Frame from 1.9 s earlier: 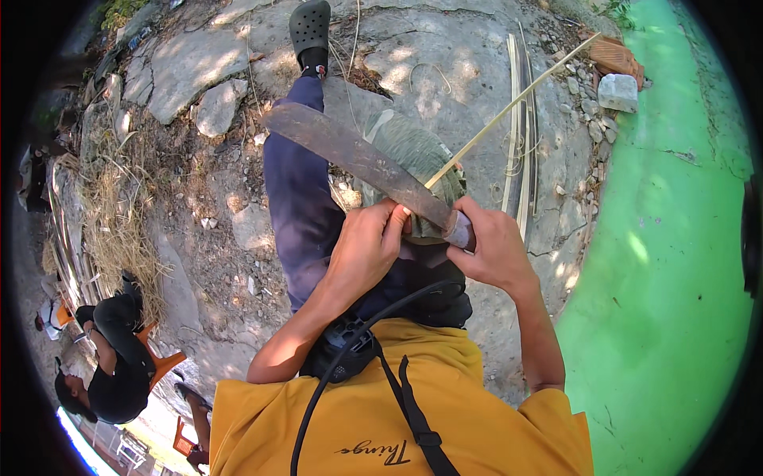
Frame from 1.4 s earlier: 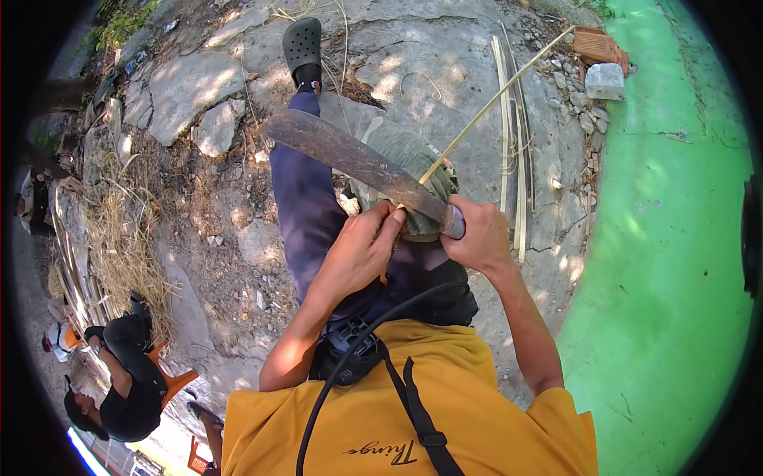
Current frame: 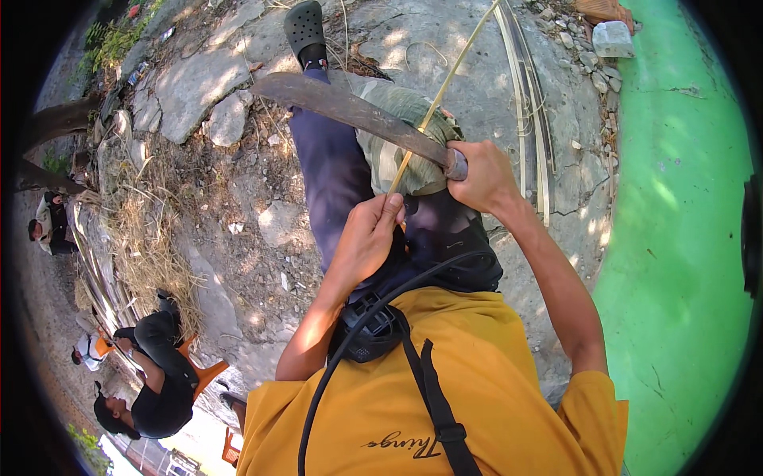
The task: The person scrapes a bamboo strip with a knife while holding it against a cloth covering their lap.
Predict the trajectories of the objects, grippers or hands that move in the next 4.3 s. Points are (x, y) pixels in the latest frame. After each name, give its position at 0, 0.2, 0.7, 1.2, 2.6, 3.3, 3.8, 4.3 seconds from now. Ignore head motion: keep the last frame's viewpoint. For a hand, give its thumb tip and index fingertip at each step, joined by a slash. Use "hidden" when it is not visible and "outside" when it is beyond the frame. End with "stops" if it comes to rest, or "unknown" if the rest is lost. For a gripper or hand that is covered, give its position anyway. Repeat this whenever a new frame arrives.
machete knife: (367, 118) (362, 142) (363, 133) (375, 115) (371, 120) (375, 117) (377, 120) (377, 111)
thin bamboo strip: (405, 162) (420, 140) (407, 165) (413, 163) (403, 169) (408, 168) (404, 177) (404, 176)
left hand: (400, 192)/(397, 221) (411, 171)/(407, 200) (408, 176)/(405, 207) (414, 178)/(408, 208) (397, 194)/(390, 227) (409, 181)/(403, 215) (398, 202)/(391, 235) (399, 201)/(392, 233)

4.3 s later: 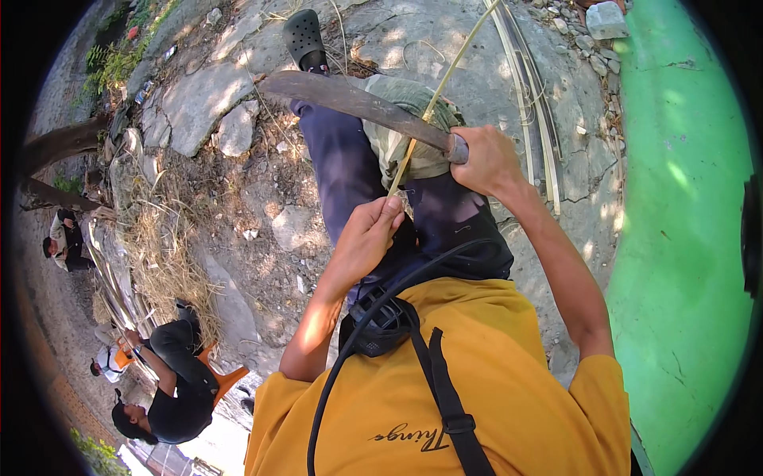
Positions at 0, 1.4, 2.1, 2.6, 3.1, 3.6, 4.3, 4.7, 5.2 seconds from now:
machete knife: (373, 108) (391, 97) (398, 103) (389, 111) (383, 118) (387, 109) (380, 116) (381, 110) (389, 89)
thin bamboo strip: (403, 167) (385, 198) (412, 175) (453, 119) (441, 118) (435, 112) (428, 116) (431, 116) (401, 153)
left hand: (399, 191)/(395, 224) (365, 227)/(355, 238) (401, 190)/(401, 203) (433, 141)/(440, 151) (421, 136)/(422, 149) (417, 132)/(418, 134) (413, 133)/(416, 142) (410, 138)/(413, 148) (374, 179)/(373, 189)
right hand: (460, 159)/(454, 144) (472, 152)/(466, 139) (475, 154)/(474, 142) (473, 154)/(470, 144) (466, 162)/(463, 143) (465, 161)/(461, 143) (465, 161)/(460, 145) (465, 161)/(460, 140) (464, 150)/(461, 128)

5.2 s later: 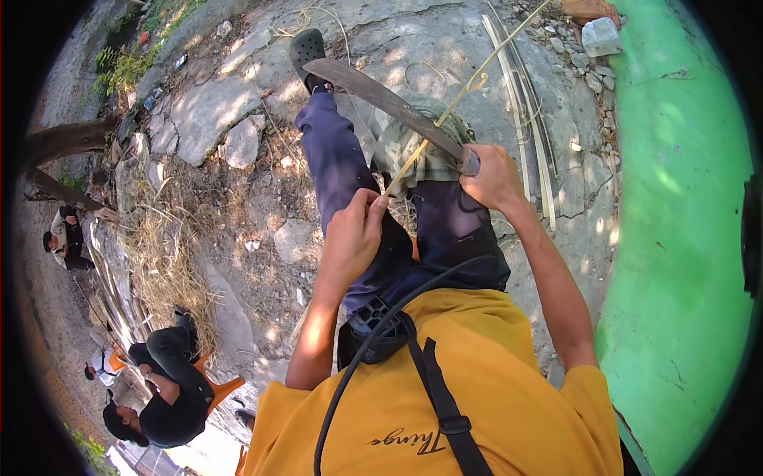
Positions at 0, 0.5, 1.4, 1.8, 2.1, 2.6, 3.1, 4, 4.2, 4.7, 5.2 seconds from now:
machete knife: (396, 107) (388, 132) (403, 106) (397, 114) (404, 103) (405, 102) (412, 99) (389, 127) (389, 125) (403, 120) (399, 119)
thin bamboo strip: (405, 168) (432, 132) (410, 178) (411, 173) (386, 214) (369, 226) (358, 233) (420, 155) (422, 153) (407, 183) (407, 185)
left hand: (379, 191)/(378, 201) (417, 155)/(418, 177) (400, 201)/(396, 224) (402, 192)/(397, 215) (373, 242)/(369, 264) (354, 250)/(350, 271) (332, 278)/(326, 283) (425, 158)/(415, 181) (425, 156)/(418, 179) (395, 199)/(394, 199) (393, 199)/(391, 195)
right hand: (464, 166)/(462, 145) (463, 178)/(458, 155) (466, 168)/(462, 150) (467, 179)/(461, 163) (469, 168)/(465, 147) (466, 167)/(464, 150) (471, 163)/(467, 145) (463, 180)/(461, 164) (464, 178)/(462, 159) (470, 173)/(469, 156) (469, 173)/(470, 157)

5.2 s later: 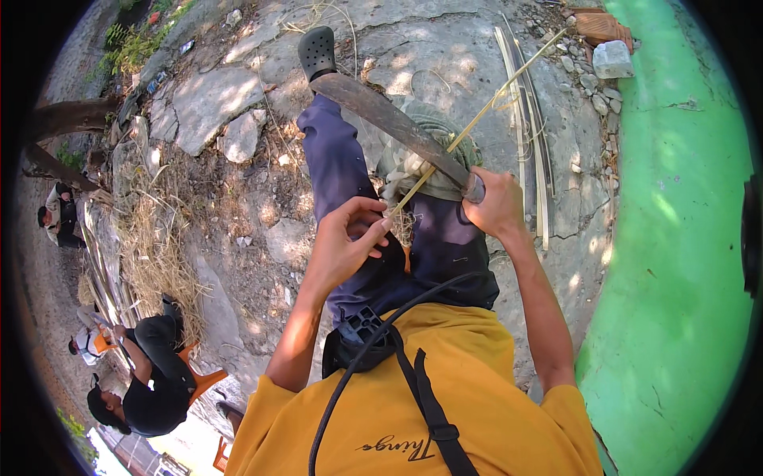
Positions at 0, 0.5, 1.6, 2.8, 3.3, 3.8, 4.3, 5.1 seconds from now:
machete knife: (403, 130) (406, 129) (412, 116) (408, 121) (414, 118) (404, 123) (403, 128) (416, 117)
thin bamboo strip: (405, 200) (400, 194) (411, 185) (418, 176) (404, 197) (382, 215) (420, 174) (410, 212)
left hand: (390, 213)/(388, 208) (374, 211)/(378, 217) (395, 194)/(395, 203) (410, 183)/(409, 194) (384, 214)/(383, 225) (366, 241)/(349, 229) (427, 173)/(423, 194) (410, 219)/(402, 238)

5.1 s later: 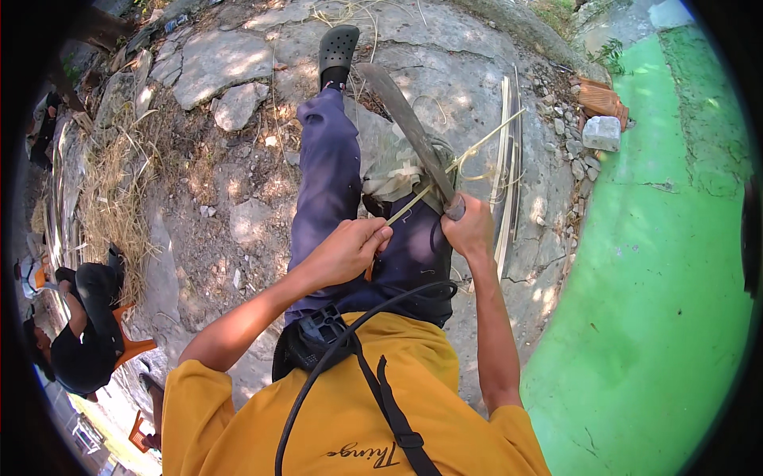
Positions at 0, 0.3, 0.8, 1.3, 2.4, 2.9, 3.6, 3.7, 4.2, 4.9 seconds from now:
machete knife: (415, 136) (427, 133) (425, 137) (417, 144) (430, 133) (424, 132) (417, 136) (418, 133) (403, 143) (432, 131)
thin bamboo strip: (391, 220) (354, 250) (342, 245) (404, 210) (373, 228) (377, 233) (354, 245) (360, 238) (381, 228) (354, 248)
left hand: (391, 226)/(377, 243) (339, 265)/(325, 279) (328, 259)/(317, 263) (408, 214)/(392, 238) (370, 234)/(350, 253) (375, 240)/(355, 258) (352, 251)/(336, 271) (360, 244)/(343, 263) (383, 231)/(365, 246) (351, 253)/(335, 273)
right hand: (450, 206)/(452, 199) (454, 205)/(456, 195) (453, 209)/(458, 194) (452, 216)/(454, 205) (455, 206)/(455, 200) (452, 203)/(455, 189) (452, 206)/(455, 191) (453, 207)/(459, 189) (443, 218)/(443, 201) (458, 208)/(465, 188)

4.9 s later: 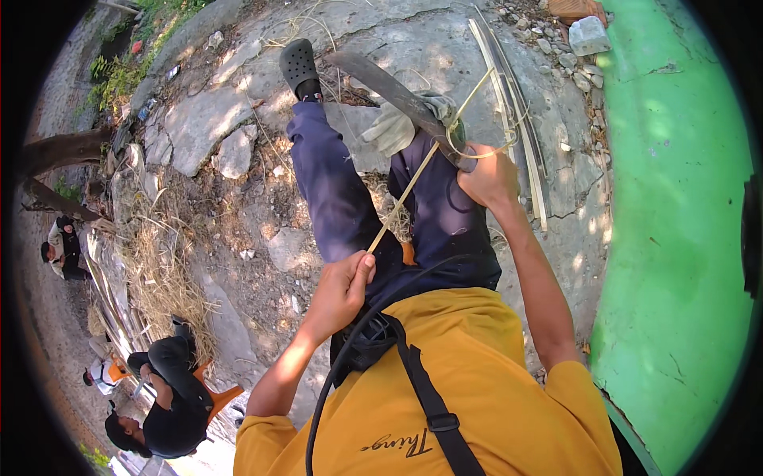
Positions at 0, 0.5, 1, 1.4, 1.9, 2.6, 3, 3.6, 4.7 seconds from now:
machete knife: (410, 105) (422, 102) (454, 72) (430, 57) (407, 78) (402, 99) (406, 102) (391, 102) (382, 104)
thin bamboo strip: (373, 244) (369, 238) (241, 140) outside outside outside outside outside outside
left hand: (371, 250)/(364, 273) (366, 246)/(356, 267) (262, 135)/(269, 114) outside (375, 2)/outside (387, 14)/(385, 37) (380, 9)/(391, 45) (356, 13)/(372, 44) (348, 14)/(365, 44)
right hand: (466, 167)/(467, 146) (468, 169)/(468, 152) (467, 144)/(470, 144) (439, 97)/(441, 100) (408, 107)/(408, 108) (400, 116)/(404, 122) (400, 122)/(403, 128) (390, 131)/(393, 135) (384, 133)/(386, 138)

